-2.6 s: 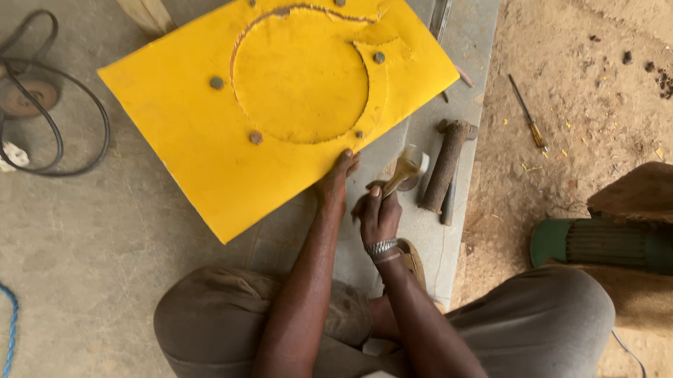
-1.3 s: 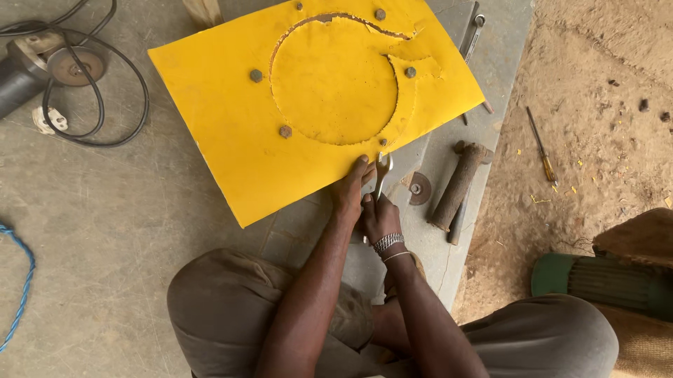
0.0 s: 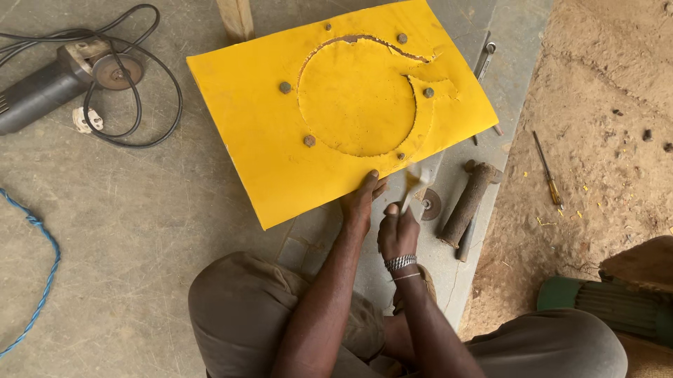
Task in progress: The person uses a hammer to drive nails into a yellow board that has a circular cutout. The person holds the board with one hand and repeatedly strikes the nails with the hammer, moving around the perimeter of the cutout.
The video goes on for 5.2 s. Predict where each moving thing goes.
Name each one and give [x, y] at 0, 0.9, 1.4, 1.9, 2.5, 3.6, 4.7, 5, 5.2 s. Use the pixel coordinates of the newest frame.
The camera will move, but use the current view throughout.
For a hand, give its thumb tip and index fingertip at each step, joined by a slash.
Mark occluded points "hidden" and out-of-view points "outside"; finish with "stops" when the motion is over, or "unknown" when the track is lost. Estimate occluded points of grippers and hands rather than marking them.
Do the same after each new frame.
yellow sheet with circular cutout and bolts: [343, 99] [341, 98] [343, 101] [347, 99] [364, 101] [352, 100] stops
silver open-ended wrench: [404, 212] [387, 210] [416, 193] [418, 196] [452, 187] [434, 207] [433, 199] [426, 196] [432, 204]
left hand: [375, 176]/[366, 168] [374, 174]/[368, 166] [360, 178]/[340, 168] [364, 173]/[349, 167] [399, 179]/[377, 171] [396, 178]/[386, 173] stops
right hand: [390, 203]/[386, 211] [380, 205]/[377, 214] [410, 198]/[411, 192] [413, 195]/[408, 197] [451, 188]/[437, 184] [426, 200]/[432, 191] [425, 199]/[429, 192] [426, 197]/[431, 188] [422, 200]/[426, 192]

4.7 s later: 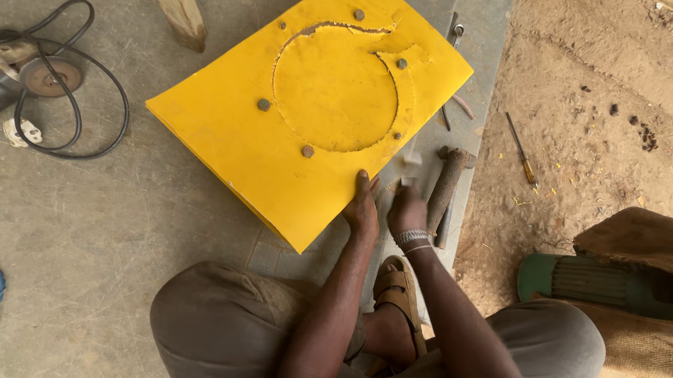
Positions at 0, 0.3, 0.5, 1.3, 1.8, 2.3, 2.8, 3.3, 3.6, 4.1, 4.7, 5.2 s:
yellow sheet with circular cutout and bolts: [318, 92] [318, 92] [318, 93] [318, 91] [320, 90] [319, 89] [318, 90] [317, 90] [315, 89] [314, 90] [304, 84] [307, 87]
silver open-ended wrench: [405, 191] [398, 188] [404, 196] [382, 197] [390, 196] [408, 194] [401, 196] [400, 201] [384, 200] [403, 204] [427, 208] [471, 178]
left hand: [363, 174]/[350, 165] [365, 174]/[355, 165] [365, 174]/[353, 167] [351, 181]/[333, 175] [351, 181]/[335, 173] [350, 181]/[333, 173] [350, 182]/[327, 174] [348, 179]/[330, 171] [348, 181]/[330, 172] [348, 180]/[327, 167] [288, 168]/[279, 155] [387, 208]/[373, 201]
right hand: [397, 191]/[401, 184] [398, 189]/[402, 179] [395, 193]/[398, 184] [383, 195]/[389, 184] [380, 193]/[385, 181] [387, 188]/[391, 184] [392, 184]/[392, 184] [385, 190]/[387, 192] [376, 192]/[378, 191] [395, 201]/[396, 197] [425, 213]/[420, 185] [474, 178]/[462, 163]

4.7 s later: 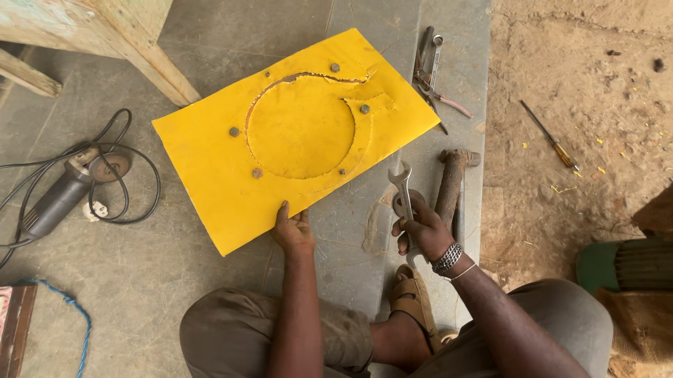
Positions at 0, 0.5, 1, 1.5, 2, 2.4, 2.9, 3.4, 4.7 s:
silver open-ended wrench: [407, 212] [442, 176] [477, 193] [421, 192] [408, 162] [412, 166] [399, 165] [404, 171] [422, 126]
left hand: [283, 200]/[277, 191] [374, 219]/[363, 215] [381, 176]/[369, 151] [360, 164]/[364, 149] [363, 167]/[367, 153] [363, 168]/[369, 159] [359, 169]/[369, 162] [358, 170]/[367, 163] [359, 172]/[371, 150]
right hand: [404, 217]/[398, 192] [443, 176]/[430, 164] [477, 197]/[465, 192] [417, 193]/[413, 192] [409, 157]/[405, 161] [404, 164]/[406, 170] [392, 169]/[399, 170] [397, 173]/[402, 175] [407, 125]/[408, 130]

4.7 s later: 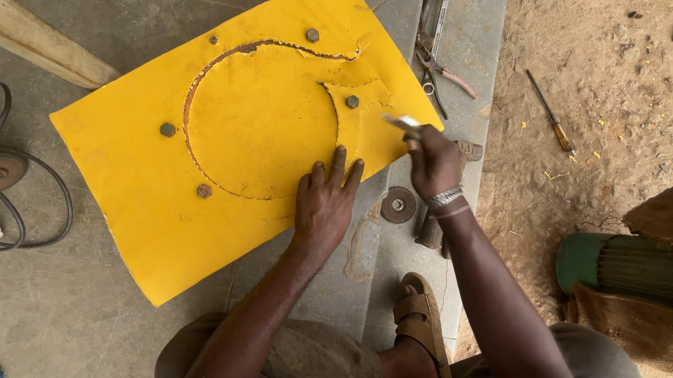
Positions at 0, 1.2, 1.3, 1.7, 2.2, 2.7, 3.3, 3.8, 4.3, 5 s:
silver open-ended wrench: [423, 138] [427, 131] [394, 137] [430, 126] [419, 127] [409, 128] [396, 130] [405, 127] [428, 125] [411, 149]
left hand: [340, 191]/[356, 164] [346, 177]/[354, 143] [344, 177]/[354, 145] [341, 177]/[353, 144] [342, 176]/[353, 143] [341, 177]/[352, 143] [342, 176]/[352, 144] [342, 177]/[352, 144] [358, 191]/[351, 138] [364, 140]/[353, 96]
right hand: [405, 136]/[404, 138] [406, 126]/[409, 128] [405, 127]/[406, 130] [400, 123]/[403, 120] [389, 120]/[391, 125] [397, 121]/[401, 127] [391, 131]/[403, 130] [407, 118]/[406, 122] [405, 118]/[400, 121] [397, 171]/[418, 137]

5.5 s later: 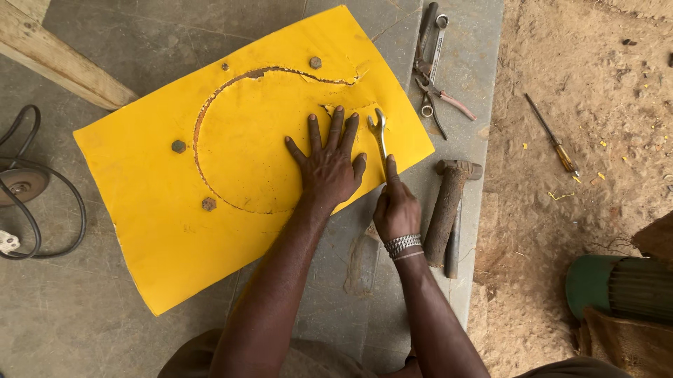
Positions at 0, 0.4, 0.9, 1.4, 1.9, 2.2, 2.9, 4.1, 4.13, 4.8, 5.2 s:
silver open-ended wrench: [387, 168] [415, 167] [419, 164] [413, 166] [411, 164] [417, 163] [405, 172] [414, 193] [412, 201] [389, 241] [385, 229]
left hand: [362, 159]/[352, 117] [361, 156]/[352, 114] [362, 159]/[352, 116] [362, 158]/[345, 113] [362, 160]/[346, 115] [363, 157]/[346, 112] [372, 202]/[344, 116] [347, 204]/[346, 113] [346, 205]/[346, 113] [324, 207]/[349, 116] [325, 206]/[349, 113]
right hand: [390, 191]/[394, 158] [410, 182]/[430, 157] [414, 181]/[430, 151] [410, 181]/[424, 152] [406, 178]/[414, 153] [413, 179]/[431, 153] [400, 190]/[408, 160] [409, 206]/[414, 186] [406, 209]/[408, 194] [384, 238]/[384, 230] [377, 236]/[379, 238]

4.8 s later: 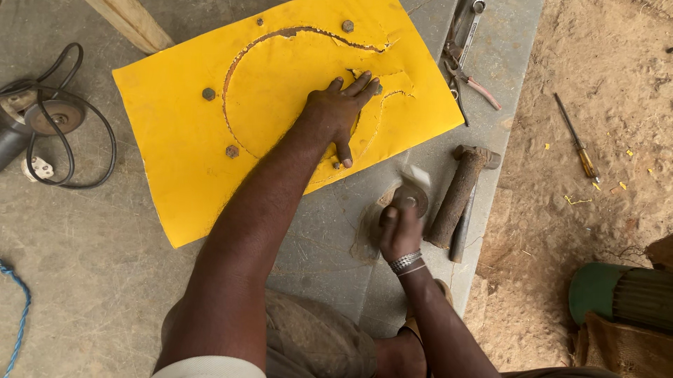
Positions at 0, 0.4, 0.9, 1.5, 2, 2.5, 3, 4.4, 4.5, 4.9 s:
silver open-ended wrench: [400, 208] [396, 200] [377, 203] [362, 222] [367, 228] [363, 231] [360, 230] [347, 214] [360, 216] [349, 217]
left hand: [340, 169]/[374, 82] [341, 169]/[375, 79] [341, 165]/[375, 78] [329, 184]/[327, 180] [328, 179]/[323, 170] [320, 177]/[325, 171] [314, 177]/[322, 170] [327, 177]/[323, 167] stops
right hand: [395, 204]/[395, 198] [387, 205]/[389, 208] [373, 212]/[377, 212] [353, 230]/[355, 228] [353, 232]/[355, 223] [353, 231]/[355, 224] [353, 228]/[356, 216] [336, 231]/[338, 222] [347, 223]/[350, 218] [340, 231]/[343, 220]

